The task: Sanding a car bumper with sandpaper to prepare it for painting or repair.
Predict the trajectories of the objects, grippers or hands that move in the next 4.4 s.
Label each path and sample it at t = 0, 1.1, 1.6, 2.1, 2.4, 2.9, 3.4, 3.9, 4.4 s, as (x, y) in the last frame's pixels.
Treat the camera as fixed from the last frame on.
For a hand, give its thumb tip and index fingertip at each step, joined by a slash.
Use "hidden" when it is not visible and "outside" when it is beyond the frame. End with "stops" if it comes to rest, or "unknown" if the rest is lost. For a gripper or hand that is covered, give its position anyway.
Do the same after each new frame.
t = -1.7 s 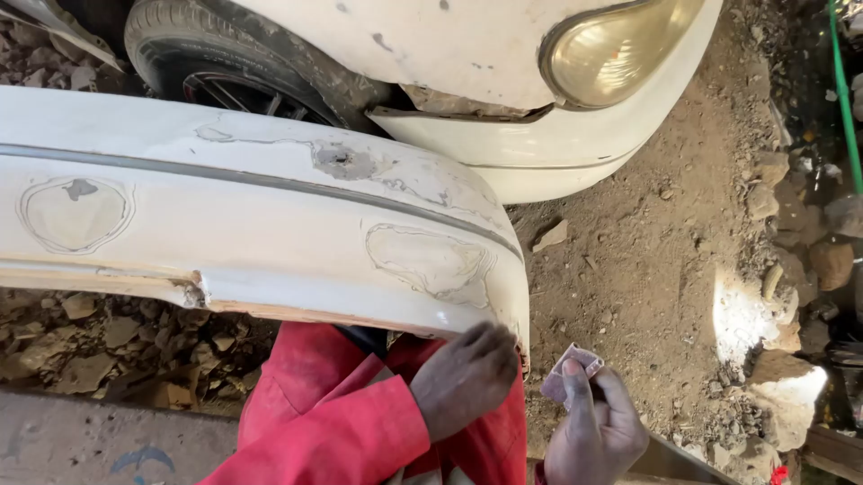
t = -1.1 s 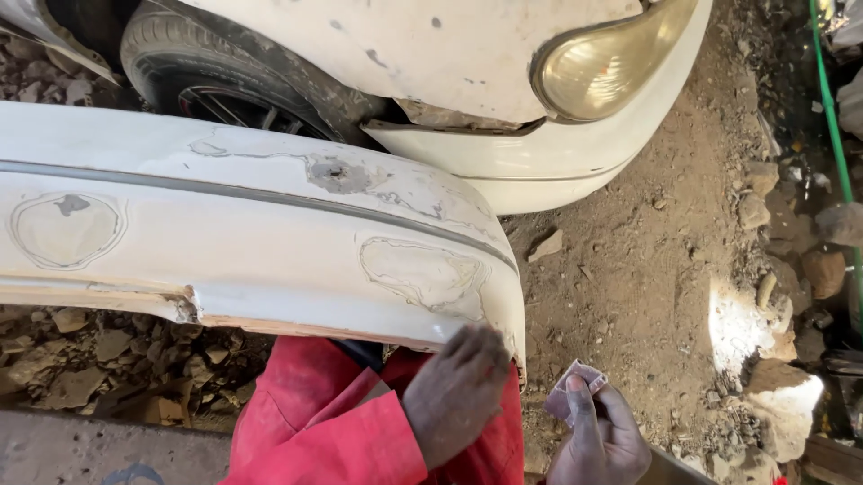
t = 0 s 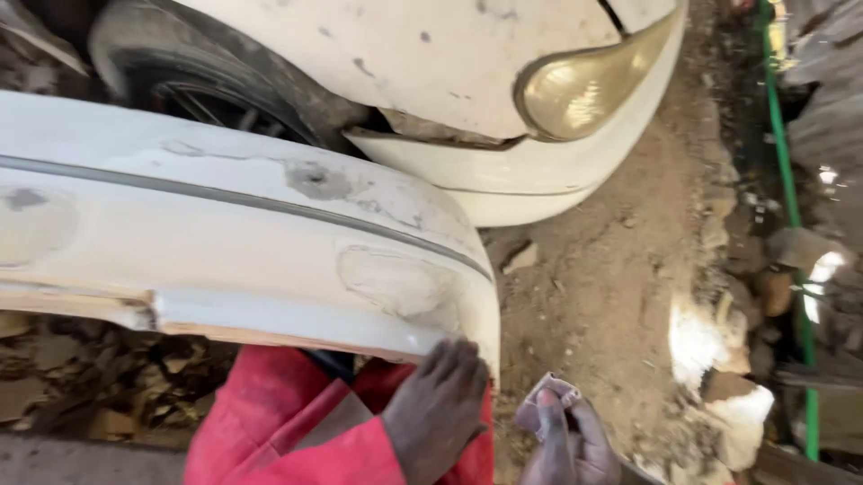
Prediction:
folded maroon sandpaper: (545, 403) (542, 392) (538, 395) (540, 401) (536, 402) (524, 406) (507, 389) (519, 372) (551, 382)
left hand: (484, 426)/(485, 358) (454, 381)/(462, 336) (477, 391)/(485, 354) (485, 406)/(487, 353) (481, 419)/(480, 352) (488, 390)/(483, 349) (473, 378)/(475, 345) (474, 368)/(476, 339) (477, 408)/(483, 365)
right hand: (553, 392)/(559, 381) (548, 387)/(560, 376) (539, 388)/(559, 376) (543, 392)/(554, 381) (537, 396)/(554, 386) (527, 396)/(528, 387) (518, 385)/(508, 377) (517, 370)/(517, 359) (555, 376)/(562, 366)

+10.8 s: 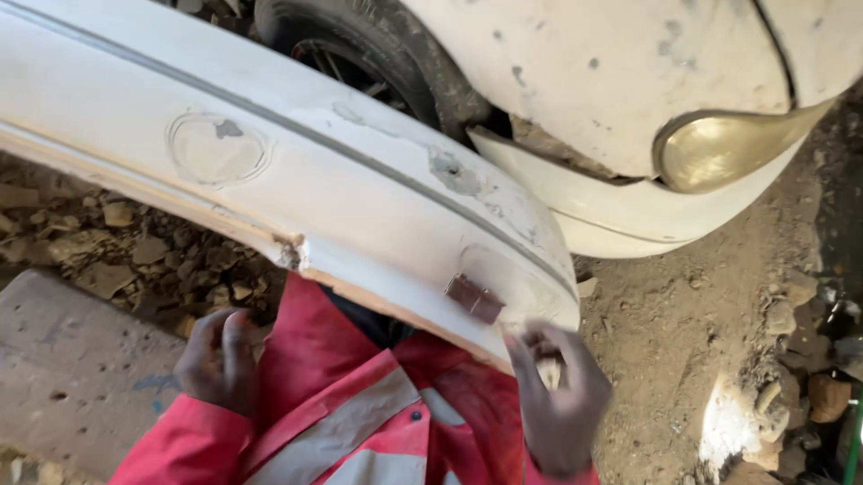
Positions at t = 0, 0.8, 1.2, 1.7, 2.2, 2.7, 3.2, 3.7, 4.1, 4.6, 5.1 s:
folded maroon sandpaper: (475, 298) (490, 327) (484, 321) (471, 316) (477, 305) (462, 297) (463, 292) (480, 312) (480, 311) (483, 321) (503, 335)
left hand: (239, 323)/(250, 322) (420, 326)/(411, 315) (419, 323)/(409, 320) (422, 323)/(412, 320) (423, 325)/(412, 322) (419, 322)/(410, 320) (418, 321)/(408, 319) (419, 325)/(409, 324) stops
right hand: (512, 339)/(526, 330) (493, 323)/(492, 318) (479, 314)/(483, 309) (470, 305)/(466, 306) (475, 299)/(473, 301) (467, 287)/(462, 289) (469, 286)/(464, 286) (486, 303)/(476, 301) (485, 299)/(476, 298) (488, 308)/(479, 308) (500, 333)/(503, 322)

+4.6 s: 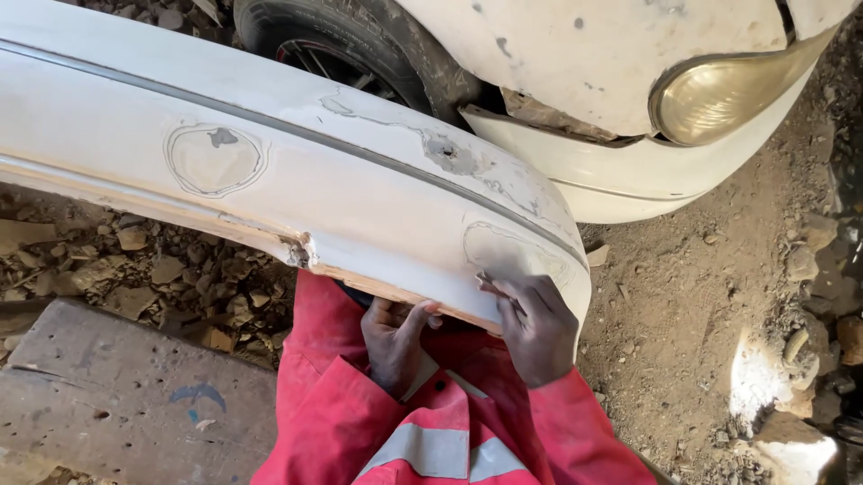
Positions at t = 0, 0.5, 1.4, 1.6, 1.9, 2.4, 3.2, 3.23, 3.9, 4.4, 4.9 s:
folded maroon sandpaper: (495, 288) (516, 301) (648, 399) (621, 385) (599, 422) (603, 429) (612, 440) (614, 442) (614, 455) (642, 454) (643, 447)
left hand: (434, 302)/(422, 301) (432, 305)/(423, 303) (534, 357)/(504, 319) (564, 388)/(552, 337) (525, 360)/(525, 312) (544, 376)/(553, 325) (583, 376)/(584, 363) (583, 382)/(585, 366) (576, 398)/(577, 355) (579, 385)/(583, 364) (578, 380)/(586, 372)
right hand: (499, 276)/(490, 276) (514, 299)/(515, 288) (643, 399)/(655, 397) (620, 389)/(636, 385) (597, 422)/(609, 420) unknown

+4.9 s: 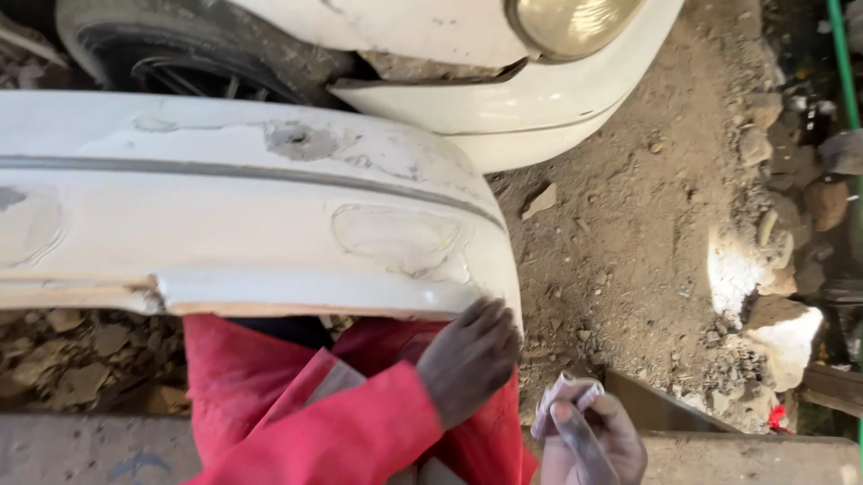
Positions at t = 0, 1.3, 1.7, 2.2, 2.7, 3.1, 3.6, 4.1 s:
folded maroon sandpaper: (565, 403) (485, 296) (478, 286) (479, 269) (471, 251) (471, 254) (468, 274) (464, 271)
left hand: (501, 347)/(509, 336) (419, 313)/(426, 318) (423, 312)/(430, 320) (422, 310)/(430, 322) (422, 310)/(430, 324) (421, 313)/(429, 326) (416, 310)/(419, 342) (419, 311)/(421, 340)
right hand: (558, 410)/(580, 398) (480, 286)/(487, 288) (471, 275)/(479, 276) (468, 259)/(475, 262) (459, 246)/(467, 250) (460, 245)/(468, 249) (459, 265)/(470, 267) (460, 267)/(467, 268)

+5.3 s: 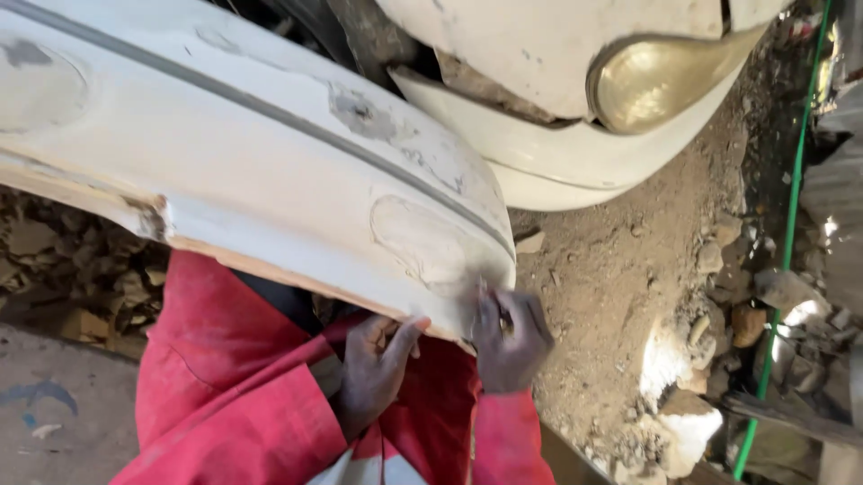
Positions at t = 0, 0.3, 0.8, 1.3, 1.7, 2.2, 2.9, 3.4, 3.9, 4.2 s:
folded maroon sandpaper: (491, 299) (488, 314) (520, 368) (494, 433) (505, 446) (506, 449) (498, 429) (507, 434) (513, 439) (515, 435)
left hand: (421, 324)/(412, 353) (423, 321)/(414, 354) (415, 329)/(403, 315) (465, 369)/(478, 316) (449, 363)/(473, 324) (461, 351)/(481, 333) (484, 361)/(501, 345) (487, 375)/(501, 358) (491, 373)/(502, 352) (503, 375)/(506, 355)
right hand: (489, 300)/(490, 299) (485, 307)/(489, 309) (516, 368)/(524, 361) (495, 425)/(502, 413) (505, 442)/(510, 432) (504, 445)/(509, 430) (498, 429)/(505, 426) (507, 435)/(519, 438) (515, 444)/(529, 442) (516, 440)/(527, 438)

